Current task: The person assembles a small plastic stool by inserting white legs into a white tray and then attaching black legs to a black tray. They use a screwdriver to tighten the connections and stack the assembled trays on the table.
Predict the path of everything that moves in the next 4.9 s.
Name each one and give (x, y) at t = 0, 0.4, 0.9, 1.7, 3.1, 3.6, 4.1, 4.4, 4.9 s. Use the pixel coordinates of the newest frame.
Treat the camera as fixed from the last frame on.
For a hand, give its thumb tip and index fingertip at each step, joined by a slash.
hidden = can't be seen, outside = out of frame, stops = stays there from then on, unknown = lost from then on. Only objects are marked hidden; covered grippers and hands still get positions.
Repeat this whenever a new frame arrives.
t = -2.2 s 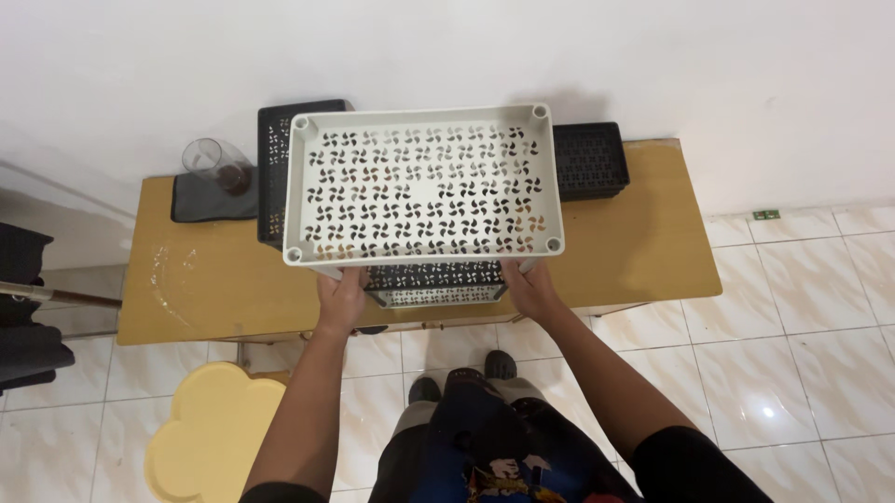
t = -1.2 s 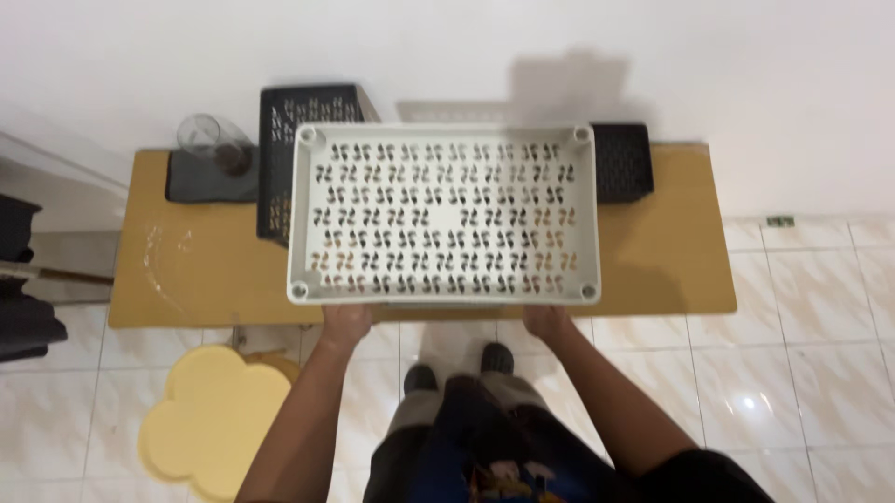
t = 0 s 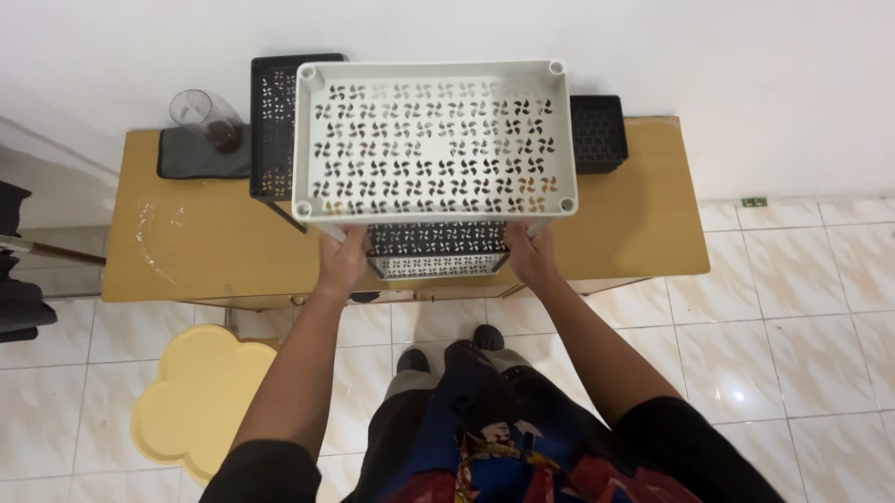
three-tier white and black plastic rack: (436, 163) (434, 153) (421, 163) (460, 178) (409, 177) (460, 157) (472, 157) (479, 155) (496, 165)
left hand: (363, 218)/(362, 227) (358, 196)/(357, 201) (493, 281)/(483, 249) (468, 306)/(476, 286) (412, 286)/(419, 292) (378, 219)/(382, 250) (389, 212)/(385, 244) (394, 215)/(397, 241) (408, 235)/(403, 220)
right hand: (515, 217)/(513, 235) (507, 251)/(509, 243) (513, 266)/(504, 256) (523, 285)/(519, 269) (496, 163)/(490, 165) (547, 193)/(545, 230) (554, 205)/(553, 220) (425, 281)/(433, 255) (351, 225)/(371, 249)

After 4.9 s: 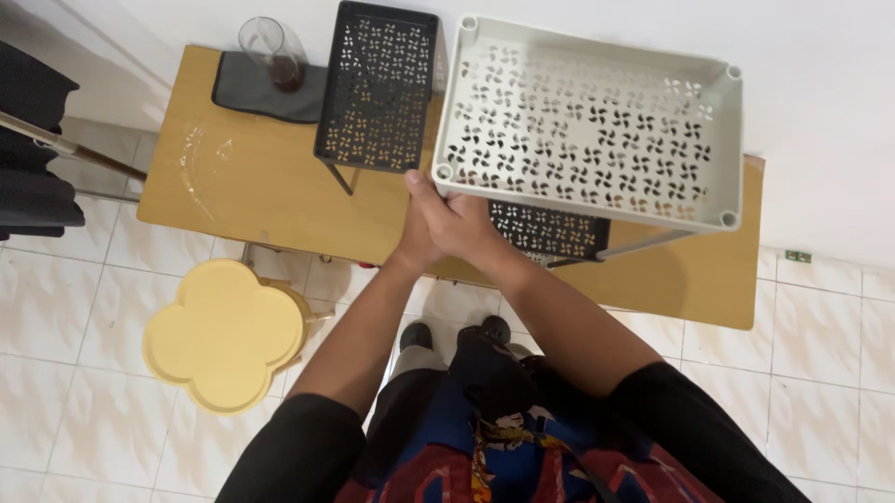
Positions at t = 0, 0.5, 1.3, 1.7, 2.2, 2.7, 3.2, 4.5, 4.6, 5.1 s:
three-tier white and black plastic rack: (573, 148) (571, 150) (570, 146) (530, 130) (508, 128) (507, 147) (517, 134) (517, 144) (518, 149) (505, 194)
left hand: (459, 202)/(456, 186) (451, 216)/(457, 200) (447, 238)/(445, 200) (424, 191)/(417, 171) (558, 269)/(561, 246) (560, 271)/(568, 254) (427, 189)/(401, 178) (419, 193)/(428, 196) (420, 201)/(429, 196) (408, 247)/(413, 238)
right hand: (413, 179)/(426, 209) (416, 182)/(422, 206) (419, 209)/(422, 211) (559, 273)/(560, 270) (569, 220)/(568, 242) (574, 233)/(570, 239) (570, 222)/(571, 253) (572, 237)/(576, 236) (572, 242)/(575, 241) (561, 264)/(560, 253)

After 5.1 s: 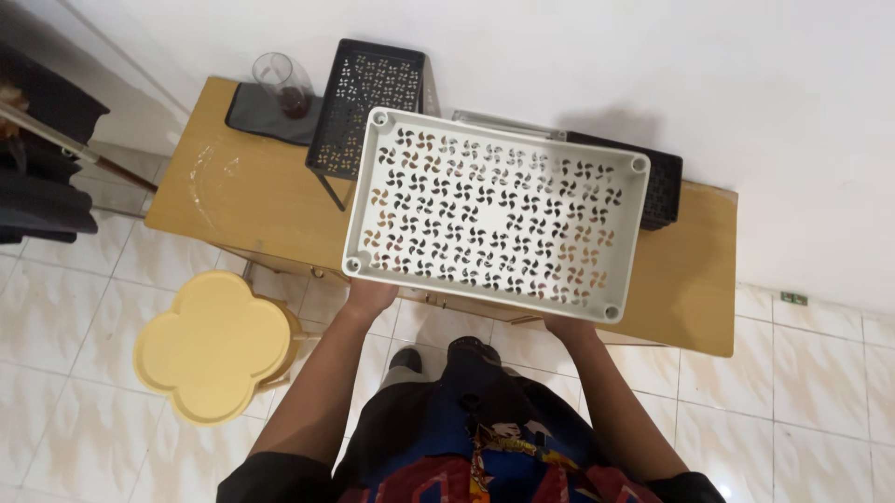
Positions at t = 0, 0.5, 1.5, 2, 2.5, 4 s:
three-tier white and black plastic rack: (492, 218) (482, 239) (235, 252) (190, 282) (115, 248) (98, 109)
black perforated tray with black legs: (362, 103) (362, 103) (362, 103) (362, 103) (362, 103) (378, 164)
left hand: (397, 263)/(403, 255) (366, 318)/(369, 263) (65, 332)/(112, 323) (22, 406)/(71, 384) outside/(35, 365) (79, 144)/(74, 141)
right hand: (543, 287)/(543, 276) (535, 293)/(539, 286) (499, 300)/(497, 300) (480, 294)/(478, 295) (465, 277)/(463, 278) (445, 231)/(438, 227)

